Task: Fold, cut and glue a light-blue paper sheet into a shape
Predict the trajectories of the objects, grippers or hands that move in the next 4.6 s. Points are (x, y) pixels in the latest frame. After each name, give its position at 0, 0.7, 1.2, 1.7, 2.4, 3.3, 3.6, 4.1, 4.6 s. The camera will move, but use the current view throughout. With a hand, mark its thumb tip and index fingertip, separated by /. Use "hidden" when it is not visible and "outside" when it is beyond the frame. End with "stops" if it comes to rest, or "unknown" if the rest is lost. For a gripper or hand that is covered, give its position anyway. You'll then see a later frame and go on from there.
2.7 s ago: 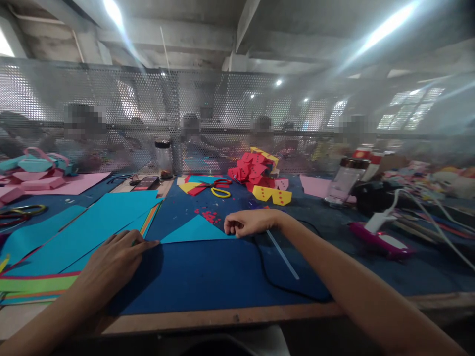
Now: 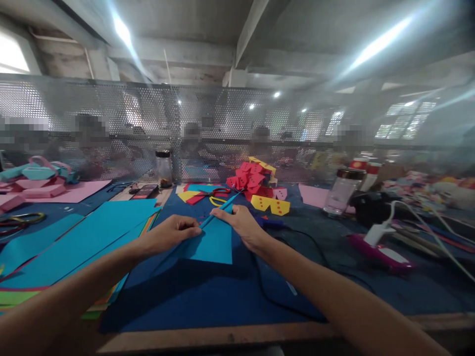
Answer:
folded light-blue paper: (209, 240) (193, 239) (190, 253) (188, 256) (194, 255) (194, 257) (192, 257) stops
left hand: (203, 230)/(194, 238) (185, 231)/(184, 232) (183, 248)/(189, 249) (181, 245)/(188, 248) (179, 277)/(193, 260) (180, 281)/(194, 269) (178, 279)/(193, 270) (177, 267)/(185, 253) (180, 269)/(185, 271)

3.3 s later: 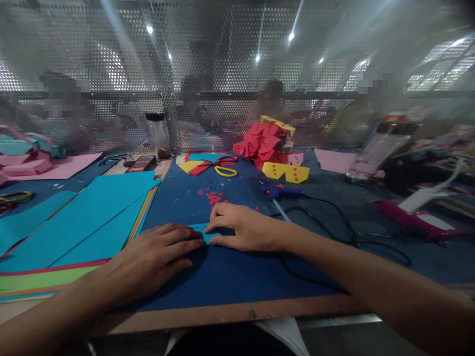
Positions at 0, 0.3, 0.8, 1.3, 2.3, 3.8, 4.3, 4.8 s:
left hand: (191, 260)/(206, 246) (189, 259)/(204, 247) (186, 245)/(194, 230) (190, 247)/(196, 249) (186, 257)/(205, 242) (189, 261)/(209, 246) (192, 267)/(206, 250) (191, 267)/(205, 252)
right hand: (212, 242)/(205, 236) (211, 240)/(206, 230) (207, 235)/(211, 234) (209, 243)/(208, 245) (209, 235)/(209, 230) (210, 242)/(207, 239) stops

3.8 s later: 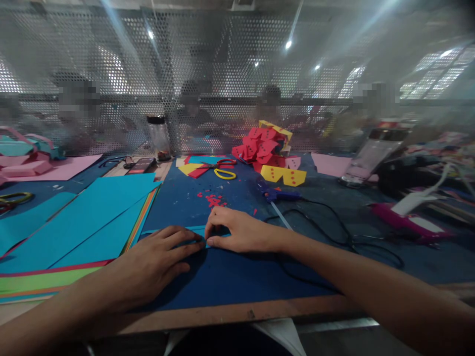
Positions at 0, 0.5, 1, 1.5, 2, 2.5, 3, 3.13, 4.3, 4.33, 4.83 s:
left hand: (189, 262)/(209, 248) (192, 268)/(206, 252) (190, 268)/(204, 254) (187, 264)/(196, 257) (184, 265)/(192, 260) (192, 270)/(204, 255) (184, 265)/(191, 259) (183, 263)/(188, 261) (186, 255)/(183, 260) (187, 254)/(184, 260) (192, 227)/(198, 220)
right hand: (210, 243)/(206, 240) (208, 246)/(207, 240) (214, 248)/(208, 240) (229, 246)/(208, 242) (214, 244)/(209, 241) (209, 247)/(206, 234) (227, 245)/(206, 235) (229, 244)/(206, 235) (210, 232)/(213, 226) (211, 230)/(213, 226) (212, 225)/(212, 224)

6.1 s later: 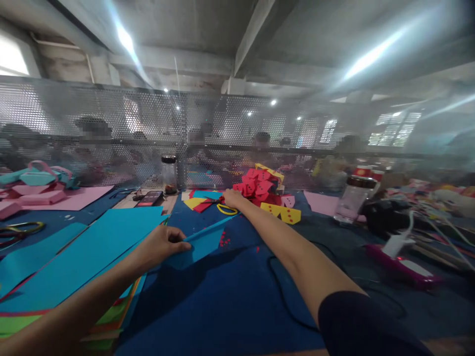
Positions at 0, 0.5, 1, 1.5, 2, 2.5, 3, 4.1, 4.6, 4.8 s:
folded light-blue paper: (200, 244) (200, 241) (195, 230) (197, 230) (199, 232) (201, 228) (191, 218) (186, 212) (190, 213) (195, 218)
scissors with red and yellow handles: (221, 205) (226, 198) (254, 196) (250, 216) (237, 236) (233, 242) (233, 245) (233, 247) (232, 249) (231, 251)
left hand: (193, 246)/(185, 249) (194, 244)/(185, 248) (191, 235)/(181, 238) (195, 236)/(185, 238) (194, 236)/(180, 230) (193, 235)/(184, 232) (187, 225)/(178, 217) (183, 218)/(173, 214) (185, 221)/(176, 216) (189, 226)/(179, 220)
right hand: (222, 202)/(223, 197) (232, 192)/(235, 188) (253, 190)/(248, 202) (242, 221)/(239, 224) (230, 251)/(227, 246) (227, 258)/(227, 251) (231, 257)/(230, 254) (234, 260)/(236, 264) (232, 262)/(235, 265) (232, 264)/(234, 267)

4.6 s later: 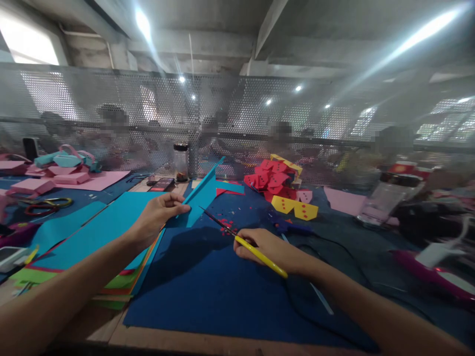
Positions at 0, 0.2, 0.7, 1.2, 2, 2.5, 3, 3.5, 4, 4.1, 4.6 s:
folded light-blue paper: (197, 199) (202, 204) (205, 204) (204, 205) (204, 205) (204, 205) (204, 205) (203, 205) (204, 205) (204, 206) (195, 199)
scissors with red and yellow handles: (237, 237) (236, 240) (235, 242) (235, 241) (235, 241) (236, 240) (235, 240) (235, 240) (235, 241) (235, 241) (254, 237)
right hand: (237, 250)/(240, 253) (237, 252)/(239, 255) (236, 254)/(242, 258) (238, 252)/(243, 259) (240, 252)/(246, 257) (242, 252)/(247, 258) (242, 253)/(240, 261) (241, 255)/(238, 260) (235, 253)/(244, 258) (237, 254)/(244, 257) (261, 248)/(260, 250)

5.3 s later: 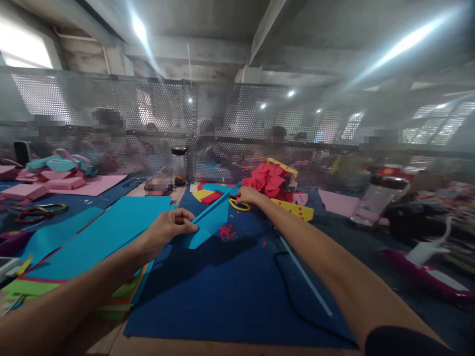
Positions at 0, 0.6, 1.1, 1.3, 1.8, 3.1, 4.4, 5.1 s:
folded light-blue paper: (208, 220) (215, 253) (212, 256) (215, 254) (220, 257) stops
left hand: (202, 227)/(193, 220) (209, 253)/(203, 243) (206, 245)/(205, 244) (205, 242)/(207, 242) (207, 247)/(216, 252) (213, 264)/(221, 258) (209, 258)/(216, 259) (208, 257)/(218, 261)
right hand: (233, 197)/(235, 193) (229, 230)/(225, 228) (227, 238)/(227, 243) (228, 239)/(227, 241) (229, 243)/(227, 244) (226, 261)/(225, 262) (228, 260)/(228, 266) (229, 261)/(231, 266)

